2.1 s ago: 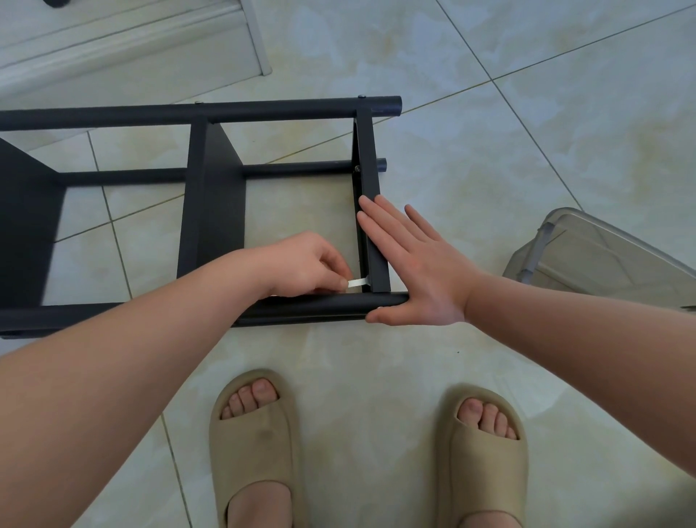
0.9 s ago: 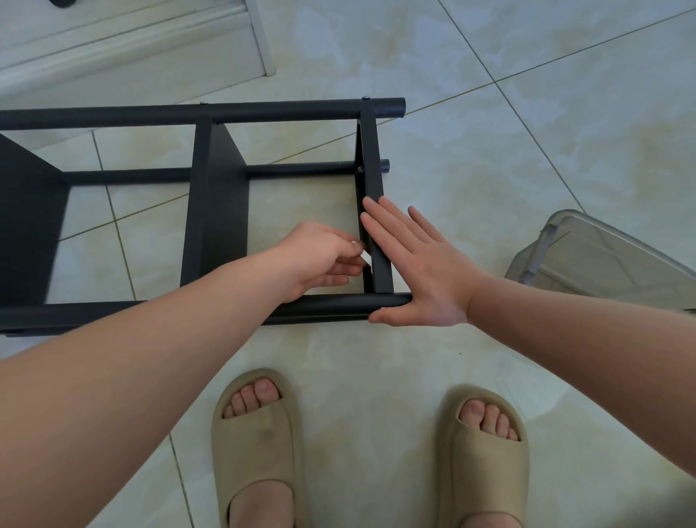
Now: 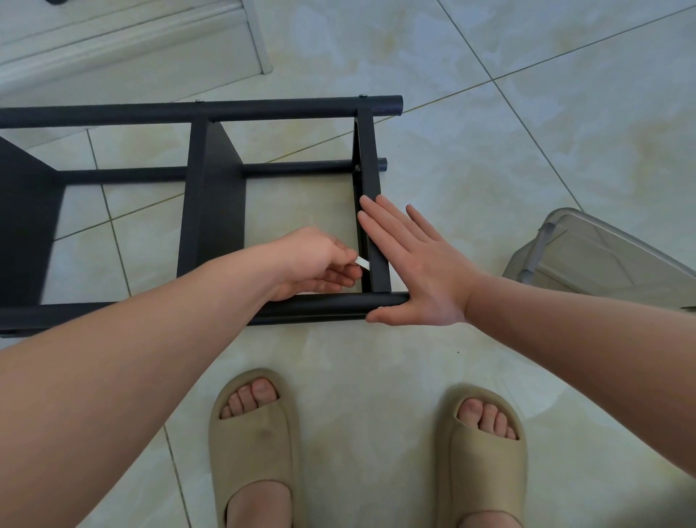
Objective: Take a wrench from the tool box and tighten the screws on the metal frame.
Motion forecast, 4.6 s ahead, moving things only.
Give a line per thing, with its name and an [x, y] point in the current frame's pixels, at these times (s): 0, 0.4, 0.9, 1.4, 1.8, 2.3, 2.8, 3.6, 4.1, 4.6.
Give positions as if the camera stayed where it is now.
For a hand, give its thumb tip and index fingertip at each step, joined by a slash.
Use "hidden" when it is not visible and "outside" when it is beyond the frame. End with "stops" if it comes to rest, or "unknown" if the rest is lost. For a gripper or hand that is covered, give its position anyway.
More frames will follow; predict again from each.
small silver wrench: [362, 262] [360, 268] [359, 276] [356, 282] [364, 262] [361, 246] [361, 250] [362, 261] [359, 270] [359, 279]
left hand: [355, 254]/[357, 261] [351, 264]/[354, 273] [346, 280]/[350, 287] [346, 282]/[353, 283] [367, 254]/[365, 260] [366, 245]/[363, 243] [365, 245]/[363, 246] [355, 250]/[359, 257] [348, 265]/[354, 275] [348, 282]/[351, 292]

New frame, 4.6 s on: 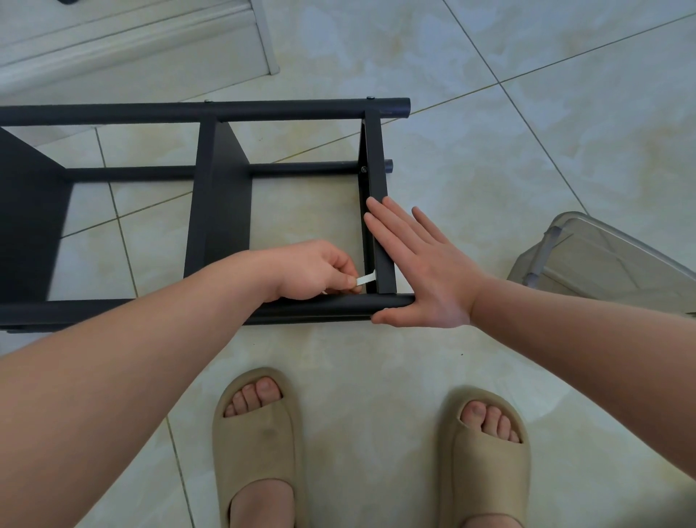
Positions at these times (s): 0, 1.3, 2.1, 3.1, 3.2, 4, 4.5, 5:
small silver wrench: [364, 280] [295, 88] [258, 267] outside outside outside outside outside
black metal shelf frame: [213, 205] [217, 226] [62, 311] outside outside outside outside outside
left hand: [353, 283]/[357, 293] [272, 94]/[275, 103] [213, 298]/[220, 289] outside outside outside outside outside
right hand: [368, 312]/[370, 213] [347, 145]/[356, 108] [407, 347]/[423, 285] outside outside outside outside outside

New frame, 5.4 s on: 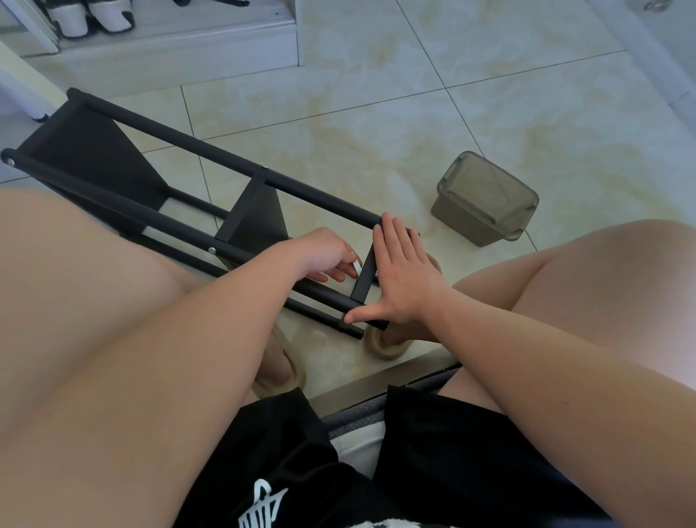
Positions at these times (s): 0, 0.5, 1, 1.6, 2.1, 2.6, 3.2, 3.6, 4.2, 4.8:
small silver wrench: [357, 267] [358, 264] [353, 268] [350, 271] [348, 273] [344, 277] [341, 283] [337, 276] [348, 269] [351, 265]
left hand: [353, 253]/[358, 260] [355, 253]/[358, 259] [350, 256]/[353, 263] [347, 257]/[351, 264] [343, 260]/[347, 269] [337, 266]/[340, 278] [328, 276]/[325, 283] [321, 268]/[328, 276] [352, 254]/[351, 258] [348, 252]/[353, 258]

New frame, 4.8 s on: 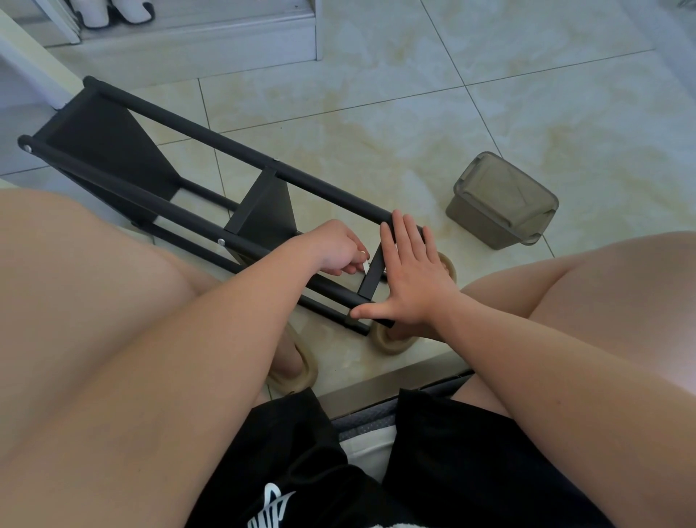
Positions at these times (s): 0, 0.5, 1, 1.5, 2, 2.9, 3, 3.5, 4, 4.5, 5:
small silver wrench: [365, 266] [364, 269] [362, 272] [358, 272] [356, 276] [350, 278] [348, 274] [362, 264] [365, 259] [364, 265] [362, 269]
left hand: [363, 252]/[368, 258] [359, 254]/[365, 263] [354, 255]/[361, 267] [351, 258]/[357, 268] [347, 267]/[351, 275] [335, 272]/[339, 279] [332, 267]/[339, 274] [360, 250]/[362, 261] [365, 247]/[370, 251] [363, 253]/[367, 260] [358, 257]/[357, 271]

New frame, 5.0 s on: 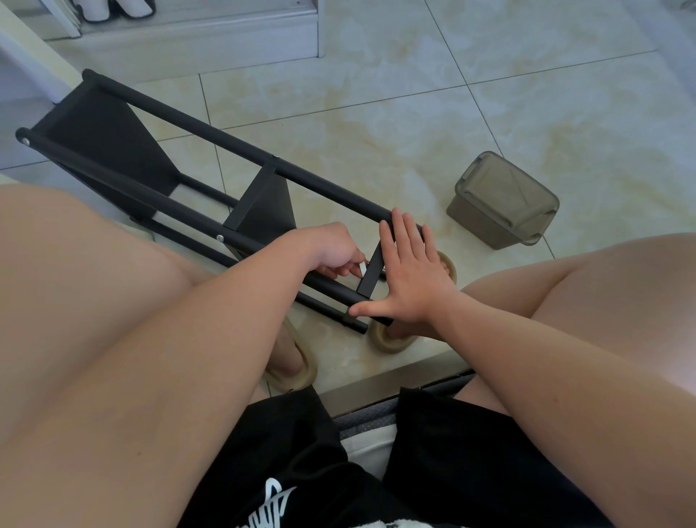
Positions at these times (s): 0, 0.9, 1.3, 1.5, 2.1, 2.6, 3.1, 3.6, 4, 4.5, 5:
small silver wrench: [363, 268] [356, 273] [355, 275] [354, 276] [352, 278] [357, 271] [362, 264] [364, 262] [363, 265] [362, 266] [358, 268]
left hand: [359, 255]/[358, 270] [351, 259]/[352, 271] [348, 265]/[348, 280] [345, 271]/[345, 284] [338, 271]/[335, 278] [352, 261]/[356, 267] [362, 253]/[366, 250] [360, 247]/[369, 253] [357, 252]/[363, 260] [355, 252]/[360, 264] [352, 255]/[354, 268]

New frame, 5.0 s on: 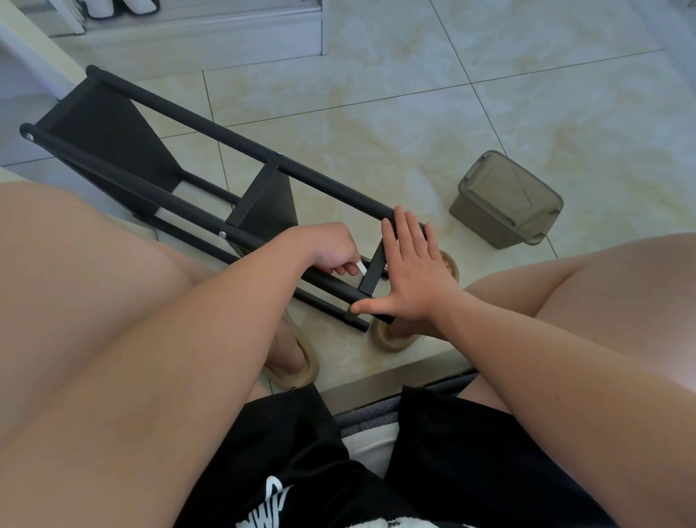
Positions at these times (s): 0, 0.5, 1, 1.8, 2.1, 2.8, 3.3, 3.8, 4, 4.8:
left hand: [355, 254]/[357, 266] [349, 264]/[348, 280] [342, 273]/[342, 281] [361, 255]/[358, 268] [368, 249]/[366, 254] [366, 240]/[371, 243] [362, 251]/[366, 258] [356, 252]/[363, 267] [354, 253]/[359, 268] [345, 268]/[345, 280]

